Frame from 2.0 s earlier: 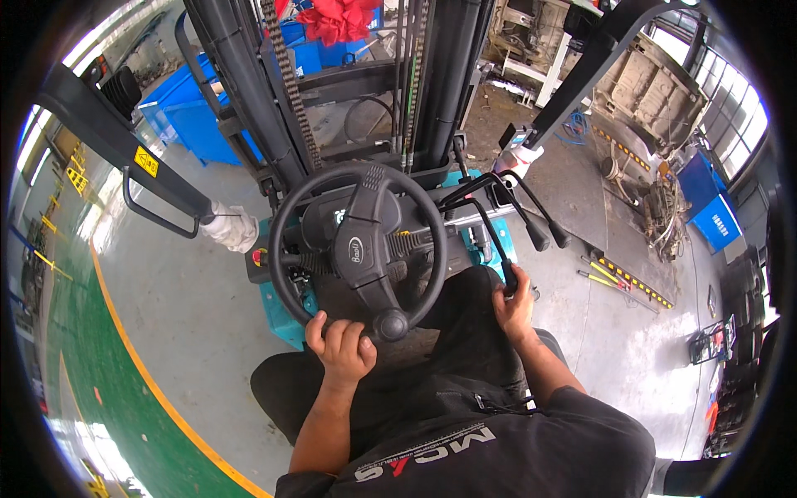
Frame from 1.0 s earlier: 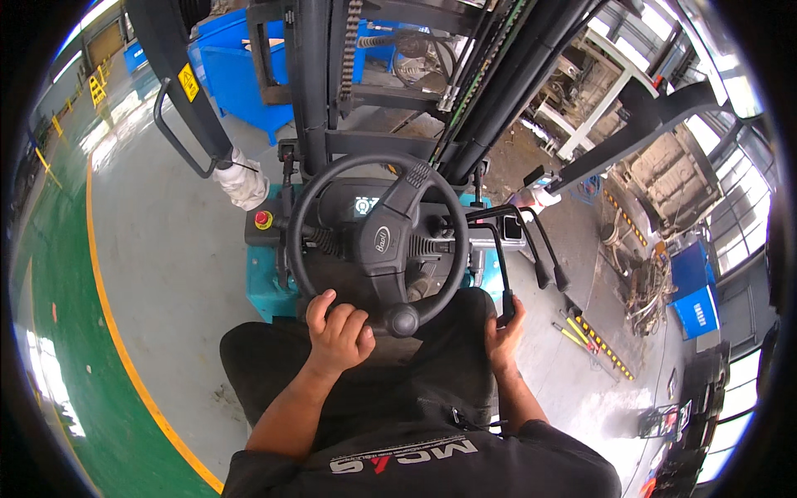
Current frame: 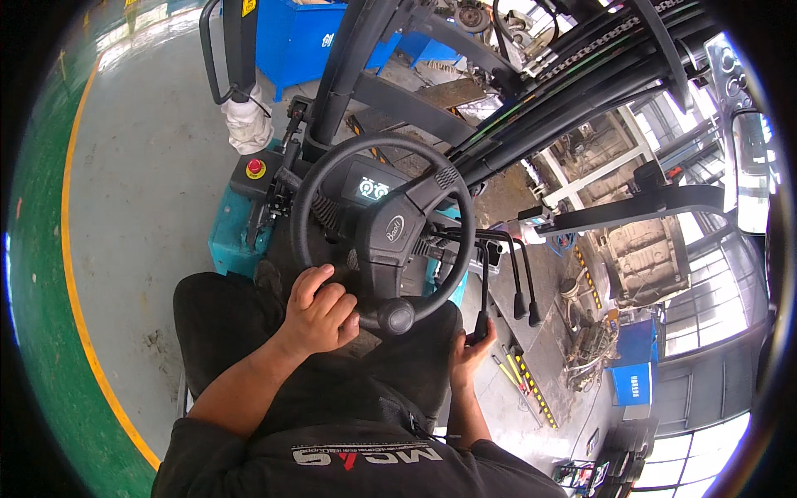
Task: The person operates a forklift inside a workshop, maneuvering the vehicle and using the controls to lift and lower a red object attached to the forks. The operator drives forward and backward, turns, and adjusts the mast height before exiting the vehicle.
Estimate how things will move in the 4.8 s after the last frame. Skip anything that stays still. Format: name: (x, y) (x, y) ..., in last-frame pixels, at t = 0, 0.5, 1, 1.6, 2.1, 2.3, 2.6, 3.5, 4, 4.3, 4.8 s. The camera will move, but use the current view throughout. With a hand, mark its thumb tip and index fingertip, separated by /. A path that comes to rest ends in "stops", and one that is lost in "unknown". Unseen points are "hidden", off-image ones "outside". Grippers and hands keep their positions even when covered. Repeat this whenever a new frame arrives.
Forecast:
black steering wheel: (386, 229) (385, 229) (384, 227) (384, 229) (385, 229) (385, 230) (385, 229) (365, 225) (361, 220) (359, 219) (356, 202)
black hydraulic lift lever: (483, 305) (483, 304) (483, 302) (483, 301) (484, 301) (484, 302) (484, 302) (487, 273) (478, 270) (480, 267) (480, 263)
left hand: (354, 315)/(347, 302) (355, 316)/(347, 302) (355, 314)/(347, 303) (355, 314)/(347, 302) (357, 314)/(348, 302) (357, 314)/(348, 303) (358, 314)/(349, 302) (273, 192)/(277, 188) (391, 317)/(401, 308) (426, 166)/(416, 157) (376, 279)/(373, 274)
right hand: (462, 332)/(492, 321) (463, 332)/(491, 320) (462, 331)/(489, 319) (462, 330)/(489, 319) (462, 330)/(489, 318) (463, 330)/(490, 319) (463, 330)/(492, 318) (471, 296)/(494, 285) (461, 290)/(485, 280) (462, 292)/(484, 280) (453, 287)/(479, 273)

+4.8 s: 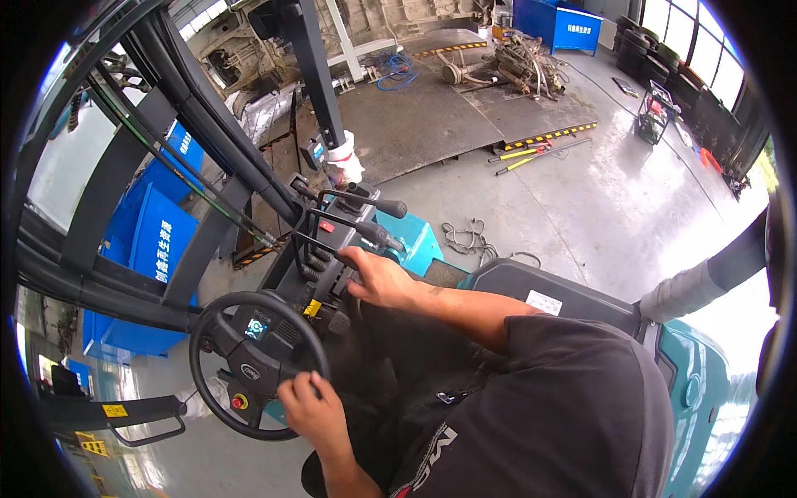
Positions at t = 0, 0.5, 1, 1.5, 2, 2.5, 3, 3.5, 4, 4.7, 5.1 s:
black steering wheel: (257, 367) (248, 377) (246, 365) (222, 363) (238, 365) (238, 365) (238, 365) (238, 365) (240, 346) (228, 356) (232, 357)
black hydraulic lift lever: (333, 251) (325, 260) (330, 254) (308, 261) (267, 271) (260, 282) (260, 289) (243, 306) stops
left hand: (312, 378)/(307, 380) (183, 348)/(177, 351) (245, 420)/(235, 418) (195, 429)/(180, 416) (180, 408)/(172, 398) (188, 409)/(185, 398) (183, 402)/(175, 392) (136, 406)/(136, 388) (136, 306)/(139, 307) (188, 385)/(187, 396) (153, 299)/(152, 316)
right hand: (352, 284)/(343, 254) (348, 294)/(336, 261) (343, 283)/(338, 249) (320, 295)/(319, 258) (282, 316)/(277, 272) (275, 325)/(269, 282) (272, 329)/(268, 288) (255, 352)/(253, 313) (251, 342)/(247, 303) (253, 342)/(249, 302) (246, 344)/(245, 304)

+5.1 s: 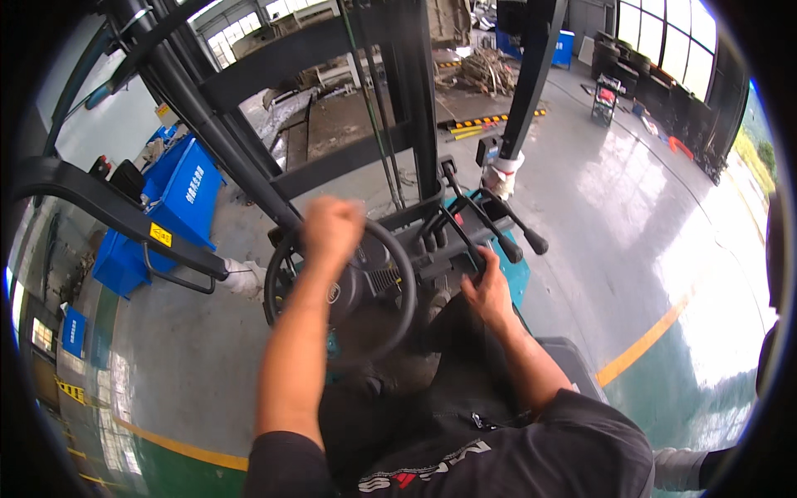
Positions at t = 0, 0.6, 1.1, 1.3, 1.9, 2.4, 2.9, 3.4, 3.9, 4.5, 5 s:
black steering wheel: (339, 291) (343, 285) (341, 277) (335, 276) (330, 255) (332, 250) (324, 239) (331, 221) (328, 227) stops
black hydraulic lift lever: (470, 247) (468, 249) (459, 254) (444, 256) (419, 254) (418, 255) (396, 228) (386, 207) stops
left hand: (362, 213)/(350, 230) (287, 251)/(278, 267) (410, 291)/(393, 296) (366, 226)/(353, 234) (264, 239)/(258, 250) (346, 290)/(336, 291) (332, 275)/(323, 274) (271, 201)/(267, 206) (270, 246)/(268, 246) stops
right hand: (465, 278)/(480, 248) (463, 280)/(478, 252) (452, 284)/(470, 258) (440, 285)/(455, 260) (413, 278)/(429, 259) (410, 276)/(426, 260) (391, 246)/(407, 228) (381, 221)/(397, 207) (383, 225)/(404, 209) stops

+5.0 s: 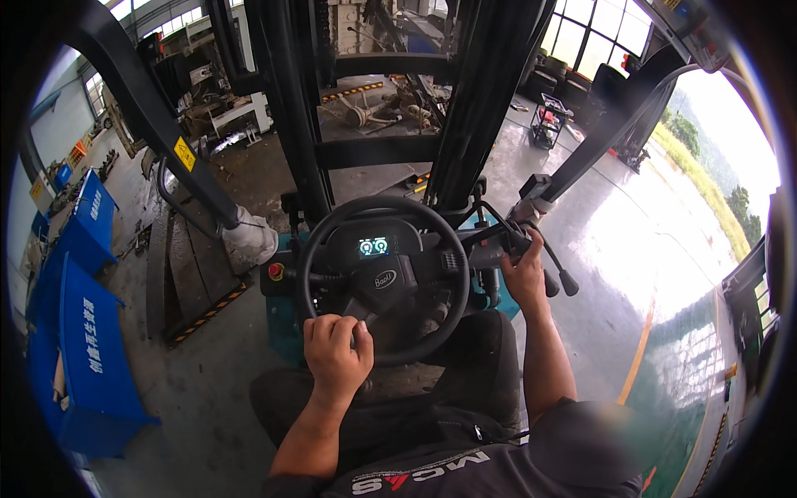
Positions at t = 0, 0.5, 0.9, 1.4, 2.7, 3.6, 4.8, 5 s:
black hydraulic lift lever: (509, 232) (510, 234) (510, 234) (512, 239) (511, 234) (514, 258) (516, 239) (519, 232)
left hand: (359, 324)/(354, 326) (359, 326)/(356, 326) (360, 325)/(355, 326) (359, 326)/(355, 325) (359, 327)/(355, 327) (281, 277)/(285, 267) (363, 347)/(359, 339) (382, 356)/(372, 345)
right hand: (506, 256)/(528, 231) (506, 258)/(530, 234) (507, 259)/(531, 235) (508, 265)/(531, 240) (504, 256)/(529, 229) (505, 285)/(530, 259) (507, 268)/(532, 239) (510, 258)/(534, 229)

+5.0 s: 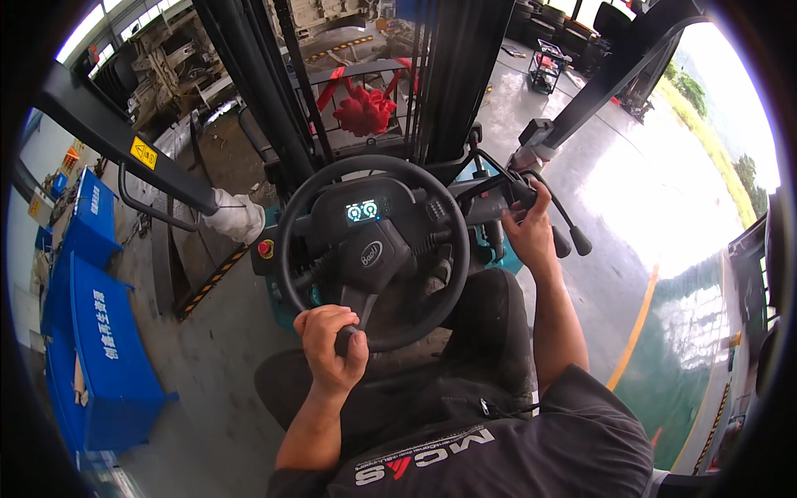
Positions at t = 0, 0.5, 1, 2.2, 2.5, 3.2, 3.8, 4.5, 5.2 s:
black steering wheel: (372, 253) (388, 254) (407, 256) (423, 254) (423, 254) (437, 253) (456, 237) (455, 244) (466, 242)
black hydraulic lift lever: (514, 186) (527, 186) (539, 207) (548, 213) (551, 210) (556, 205) (565, 230) (560, 227) (564, 238)
black hydraulic tilt lever: (554, 233) (554, 233) (554, 233) (554, 233) (554, 233) (554, 233) (554, 233) (570, 201) (596, 191)
left hand: (363, 332)/(352, 321) (492, 308)/(475, 284) (507, 302)/(500, 285) (297, 282)/(310, 274) (317, 319)/(306, 290) (467, 344)/(454, 328) (427, 302)/(411, 291) (411, 311)/(392, 292) (428, 318)/(399, 294)
right hand: (504, 214)/(530, 182) (518, 216)/(541, 184) (529, 239)/(551, 206) (539, 244)/(562, 212) (546, 243)/(569, 211) (551, 237)/(572, 204) (560, 257)/(571, 231) (574, 254)/(575, 240) (572, 266)/(577, 247)

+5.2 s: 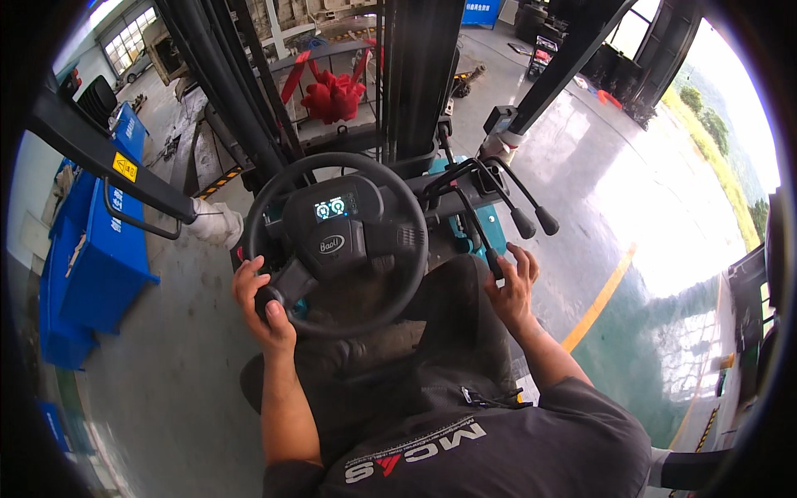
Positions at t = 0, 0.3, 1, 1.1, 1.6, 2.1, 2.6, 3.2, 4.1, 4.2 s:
black steering wheel: (335, 244) (336, 245) (341, 241) (341, 241) (341, 241) (329, 246) (324, 245) (305, 242) (302, 233) (299, 231)
black hydraulic lift lever: (486, 247) (487, 246) (490, 243) (492, 244) (492, 243) (489, 246) (484, 248) (474, 245) (452, 249) (445, 251)
left hand: (272, 300)/(265, 279) (272, 301)/(266, 280) (251, 275)/(243, 257) (249, 271)/(240, 255) (221, 253)/(220, 232) (259, 251)/(260, 250) (365, 162)/(351, 153) (267, 270)/(262, 278) (251, 273)/(243, 274) (250, 276)/(243, 277)
right hand: (491, 276)/(497, 258) (492, 275)/(499, 258) (495, 269)/(504, 253) (496, 269)/(504, 253) (495, 267)/(504, 252) (485, 274)/(499, 255) (479, 273)/(495, 255) (473, 273)/(487, 255) (445, 276)/(464, 262) (439, 278)/(458, 265)

